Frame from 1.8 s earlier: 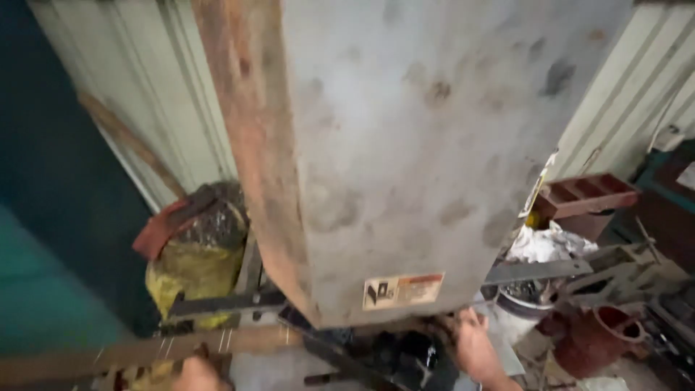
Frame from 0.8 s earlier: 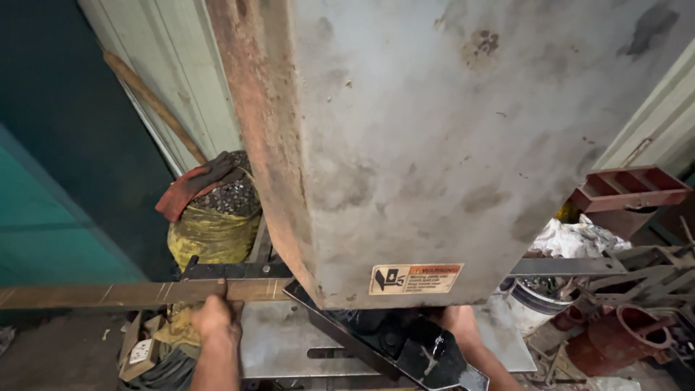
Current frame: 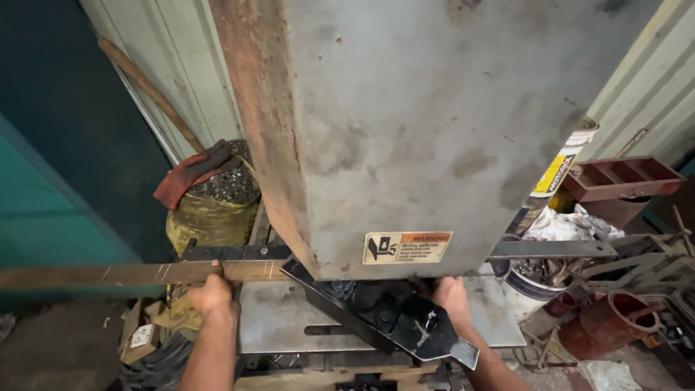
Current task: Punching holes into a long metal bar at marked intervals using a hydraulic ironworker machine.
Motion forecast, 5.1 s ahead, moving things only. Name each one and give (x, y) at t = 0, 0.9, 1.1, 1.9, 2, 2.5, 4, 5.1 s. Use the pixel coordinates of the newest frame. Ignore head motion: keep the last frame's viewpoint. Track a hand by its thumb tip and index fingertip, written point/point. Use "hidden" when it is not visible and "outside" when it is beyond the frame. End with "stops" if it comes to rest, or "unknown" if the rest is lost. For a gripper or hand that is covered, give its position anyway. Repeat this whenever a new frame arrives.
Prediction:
long rusty flat metal bar with chalk marks: (206, 272) (204, 269) (202, 268) (198, 265) (200, 263) (204, 276) (226, 297) (227, 288)
black hinged stripper plate with handle tab: (380, 315) (380, 315) (380, 315) (389, 283) (391, 283) (397, 297) (368, 285) (368, 285)
left hand: (218, 261)/(213, 262) (223, 262)/(216, 271) (223, 262)/(221, 268) (223, 261)/(219, 266) (216, 265)/(216, 268) (118, 281)/(130, 274) (212, 300)/(214, 302) (214, 287)/(193, 304)
right hand: (414, 280)/(421, 276) (412, 271)/(422, 259) (460, 284)/(447, 283) (464, 257)/(471, 241) (468, 260)/(476, 242) (483, 278)/(486, 254) (490, 190)/(485, 185) (494, 139)/(483, 144)

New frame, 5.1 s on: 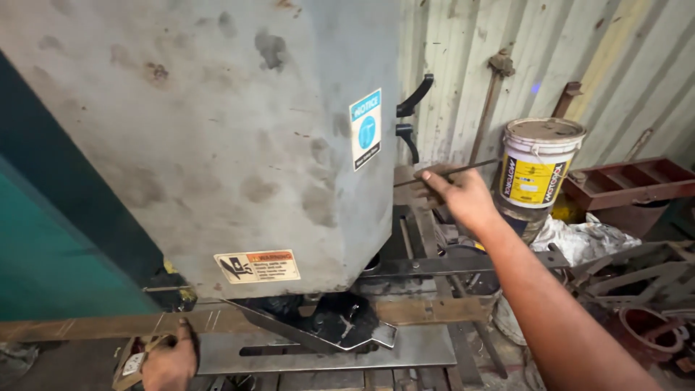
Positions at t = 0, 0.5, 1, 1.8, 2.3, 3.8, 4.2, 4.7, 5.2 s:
thin dark metal rod: (445, 173) (446, 172) (446, 176) (445, 174) (560, 300) (356, 384) (354, 368) (425, 314) (377, 345)
left hand: (185, 321)/(169, 337) (179, 319)/(165, 337) (182, 319)/(166, 337) (182, 321)/(167, 340) (181, 319)/(170, 341) (180, 318)/(179, 341) stops
right hand: (428, 173)/(423, 177) (433, 171)/(426, 175) (432, 174)/(424, 177) (430, 173)/(423, 178) (563, 284)/(547, 276) (329, 364)/(332, 347) (325, 346)/(328, 334) (400, 308)/(399, 310) (361, 340)/(361, 331)

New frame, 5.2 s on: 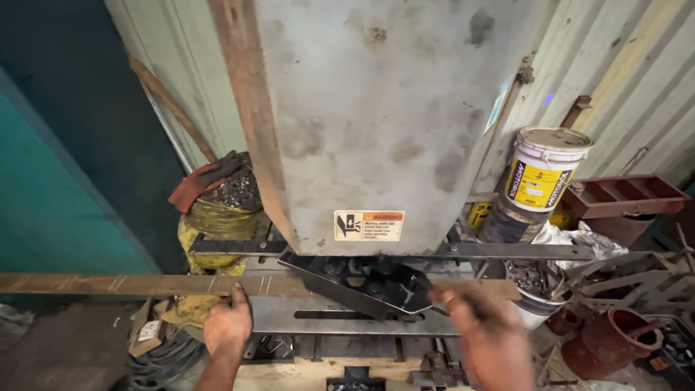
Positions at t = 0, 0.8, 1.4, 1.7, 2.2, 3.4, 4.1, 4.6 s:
long rusty flat metal bar with chalk marks: (250, 286) (247, 285) (257, 286) (264, 286) (250, 292) (250, 296) (241, 286) (241, 288)
thin dark metal rod: (462, 304) (475, 267) (484, 245) hidden hidden hidden hidden hidden
left hand: (237, 285)/(228, 309) (233, 285)/(231, 302) (245, 286)/(235, 307) (242, 287)/(230, 307) (239, 290)/(223, 317) (236, 295)/(246, 296) (215, 285)/(212, 284) (225, 283)/(223, 280)
right hand: (447, 298)/(441, 293) (359, 313)/(354, 294) (489, 240)/(478, 240) (488, 266)/(479, 263) (499, 255)/(484, 254) (506, 308)/(527, 288) (457, 307)/(463, 292) (459, 303)/(474, 288)

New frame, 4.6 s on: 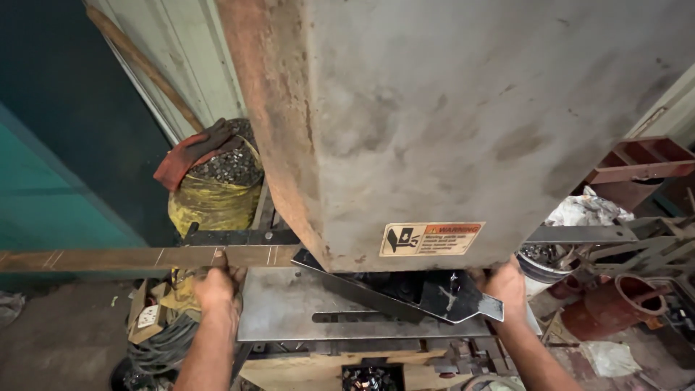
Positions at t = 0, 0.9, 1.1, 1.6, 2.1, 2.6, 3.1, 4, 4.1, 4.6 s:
long rusty flat metal bar with chalk marks: (239, 256) (244, 259) (248, 258) (242, 257) (220, 253) (228, 251) (231, 260) (240, 258) (242, 256) (239, 262)
black hinged stripper plate with handle tab: (400, 291) (400, 291) (400, 291) (388, 272) (374, 273) (379, 271) (383, 274) (381, 291) stops
left hand: (221, 252)/(219, 249) (219, 252)/(218, 251) (218, 250)/(217, 250) (210, 250)/(215, 254) (145, 265)/(156, 256) (132, 260)/(145, 255) (143, 262)/(157, 261) (220, 257)/(220, 251) (222, 258)/(221, 254) (218, 263)/(216, 259)
right hand: (471, 268)/(486, 253) (472, 266)/(488, 251) (517, 283)/(494, 278) (479, 242)/(472, 237) (457, 244)/(461, 227) (467, 253)/(466, 233) (467, 261)/(470, 246) (503, 250)/(502, 249) stops

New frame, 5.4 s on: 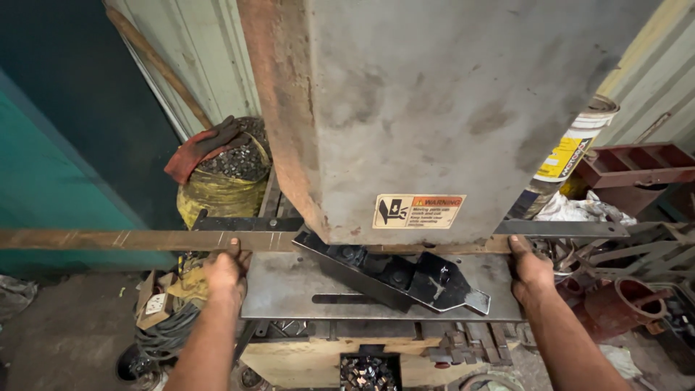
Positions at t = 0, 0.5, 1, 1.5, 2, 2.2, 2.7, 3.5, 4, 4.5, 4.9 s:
long rusty flat metal bar with chalk marks: (255, 241) (256, 244) (256, 241) (254, 240) (262, 238) (267, 240) (269, 232) (269, 240) stops
black hinged stripper plate with handle tab: (391, 275) (388, 275) (391, 256) (393, 251) (395, 253) (395, 255) (392, 279) stops
left hand: (236, 239)/(232, 235) (236, 243)/(234, 241) (232, 240)/(235, 243) (190, 247)/(197, 241) (199, 245)/(203, 241) (199, 243)/(204, 239) (225, 240)/(225, 240) (247, 241)/(243, 235) (248, 242)/(247, 238) (247, 245)/(244, 239) (245, 244)/(241, 239)
right hand: (514, 236)/(511, 234) (479, 288)/(470, 281) (475, 232)/(482, 223) (478, 227)/(480, 218) (482, 230)/(490, 216) (486, 233)/(493, 218) (517, 262)/(545, 270) (526, 245)/(534, 241) (527, 246)/(538, 240) (525, 246)/(539, 239) (517, 242)/(517, 242)

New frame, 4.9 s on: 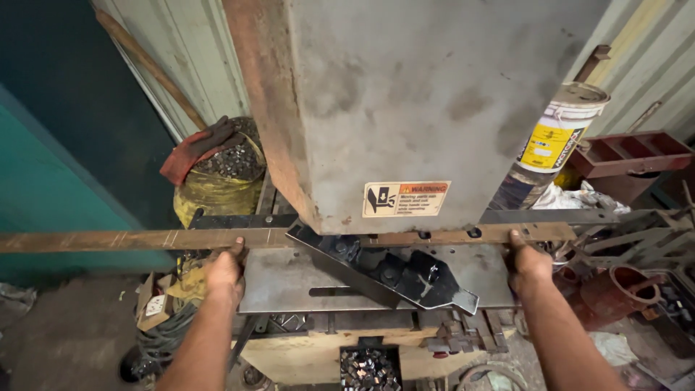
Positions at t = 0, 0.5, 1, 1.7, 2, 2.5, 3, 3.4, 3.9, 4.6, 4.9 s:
black hinged stripper plate with handle tab: (382, 269) (386, 262) (381, 240) (376, 240) (378, 244) (381, 248) (378, 262) stops
left hand: (240, 239)/(236, 234) (240, 240)/(239, 246) (245, 236)/(239, 242) (242, 233)/(236, 245) (243, 233)/(236, 246) (224, 230)/(225, 234) (213, 229)/(220, 228) (230, 228)/(227, 224) (230, 229)/(225, 228) (230, 229)/(229, 231) (233, 230)/(229, 232)
right hand: (513, 232)/(513, 232) (469, 282)/(471, 268) (461, 225)/(470, 206) (461, 224)/(471, 205) (466, 227)/(482, 207) (475, 261)/(476, 253) (507, 226)/(513, 224) (515, 223)/(523, 217) (518, 225)/(529, 218) stops

